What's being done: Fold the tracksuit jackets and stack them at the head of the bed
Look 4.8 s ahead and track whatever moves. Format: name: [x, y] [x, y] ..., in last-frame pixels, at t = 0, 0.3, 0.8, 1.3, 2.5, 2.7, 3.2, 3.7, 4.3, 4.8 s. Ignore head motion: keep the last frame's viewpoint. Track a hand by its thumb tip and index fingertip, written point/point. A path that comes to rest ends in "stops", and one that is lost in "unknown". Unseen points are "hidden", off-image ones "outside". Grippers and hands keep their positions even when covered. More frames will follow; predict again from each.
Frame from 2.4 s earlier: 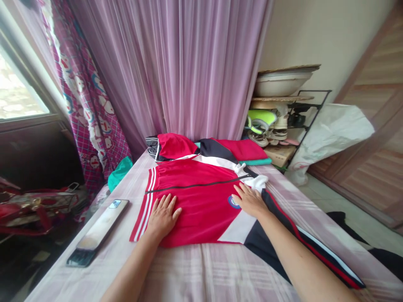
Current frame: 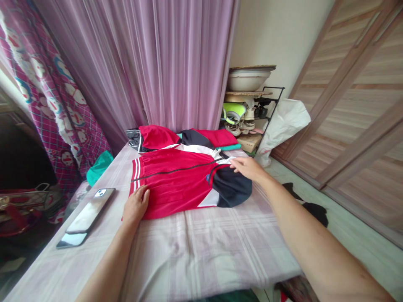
red, navy and white tracksuit jacket: [186, 180] [183, 180] [184, 179] [183, 178] [183, 173] [183, 169] [184, 169] [186, 175] [186, 183] [186, 180]
left hand: [148, 189]/[149, 185] [148, 190]/[149, 185] [150, 192]/[152, 188] [155, 200]/[157, 200] [137, 209]/[137, 208] [138, 184]/[136, 186] [144, 198]/[148, 190] [133, 204]/[145, 198] [142, 199]/[143, 195] [139, 197]/[134, 201]
right hand: [230, 160]/[228, 164] [231, 174]/[228, 171] [244, 162]/[243, 164] [234, 180]/[226, 170] [249, 152]/[246, 151] [228, 135]/[226, 132] [234, 181]/[223, 177] [241, 182]/[233, 184] [210, 181]/[205, 177] [208, 181]/[211, 182]

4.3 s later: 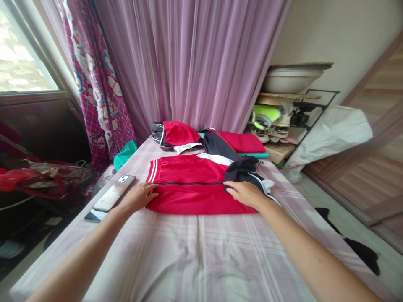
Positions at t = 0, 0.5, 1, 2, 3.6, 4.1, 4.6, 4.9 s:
left hand: [158, 192]/[159, 188] [155, 189]/[150, 192] [150, 190]/[147, 190] [183, 201]/[181, 188] [181, 199]/[176, 184] [175, 172]/[179, 171] [157, 201]/[163, 198] [157, 197]/[164, 193]
right hand: [229, 189]/[224, 183] [226, 187]/[229, 189] [215, 198]/[211, 198] [244, 203]/[238, 195] [237, 172]/[236, 174] [267, 189]/[259, 185] [272, 206]/[261, 204] [273, 206]/[261, 204]

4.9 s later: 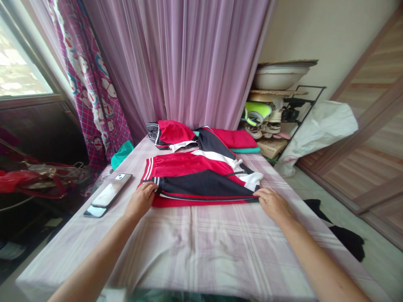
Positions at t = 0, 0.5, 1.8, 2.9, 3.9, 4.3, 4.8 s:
left hand: [152, 193]/[159, 189] [166, 188]/[171, 182] [181, 192]/[178, 181] [181, 193]/[179, 183] [158, 192]/[156, 180] stops
right hand: [262, 197]/[251, 196] [231, 186]/[224, 180] [248, 188]/[251, 190] [216, 184]/[215, 176] [234, 184]/[230, 181] [235, 189]/[233, 192] [237, 190]/[234, 191]

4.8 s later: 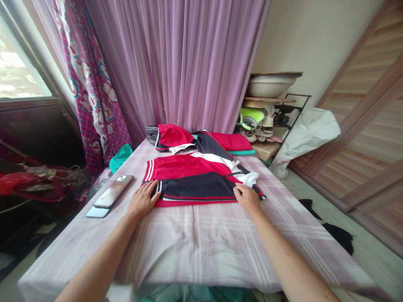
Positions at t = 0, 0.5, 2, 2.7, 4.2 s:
red, navy and white tracksuit jacket: [200, 179] [199, 180] [202, 180] [204, 185] [202, 188]
left hand: [159, 191]/[157, 181] [160, 191]/[158, 181] [151, 190]/[146, 183] [148, 181]/[147, 177] [162, 162]/[160, 161]
right hand: [236, 189]/[233, 190] [237, 189]/[234, 191] [246, 185]/[255, 180] [252, 181]/[257, 180] [203, 154]/[198, 154]

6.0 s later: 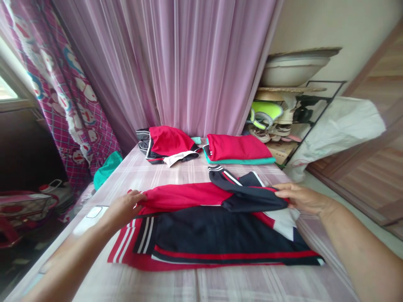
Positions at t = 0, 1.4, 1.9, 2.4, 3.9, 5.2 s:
left hand: [143, 204]/[148, 202] [147, 190]/[147, 192] [169, 202]/[169, 196] [167, 204]/[172, 199] [175, 203]/[179, 202] [164, 202]/[161, 187]
right hand: [269, 194]/[266, 200] [244, 173]/[245, 175] [233, 182]/[240, 184] [238, 178]/[235, 175] [231, 195]/[220, 192] [230, 184]/[232, 176]

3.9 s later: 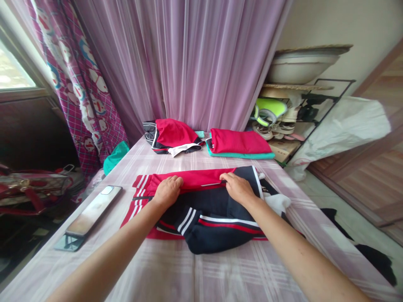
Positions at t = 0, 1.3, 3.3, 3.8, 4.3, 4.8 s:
left hand: [178, 187]/[182, 186] [168, 186]/[165, 173] [148, 178]/[143, 183] [145, 179]/[140, 180] [177, 180]/[180, 173] [194, 188]/[196, 178]
right hand: [229, 183]/[219, 180] [229, 174]/[231, 168] [217, 175]/[217, 169] stops

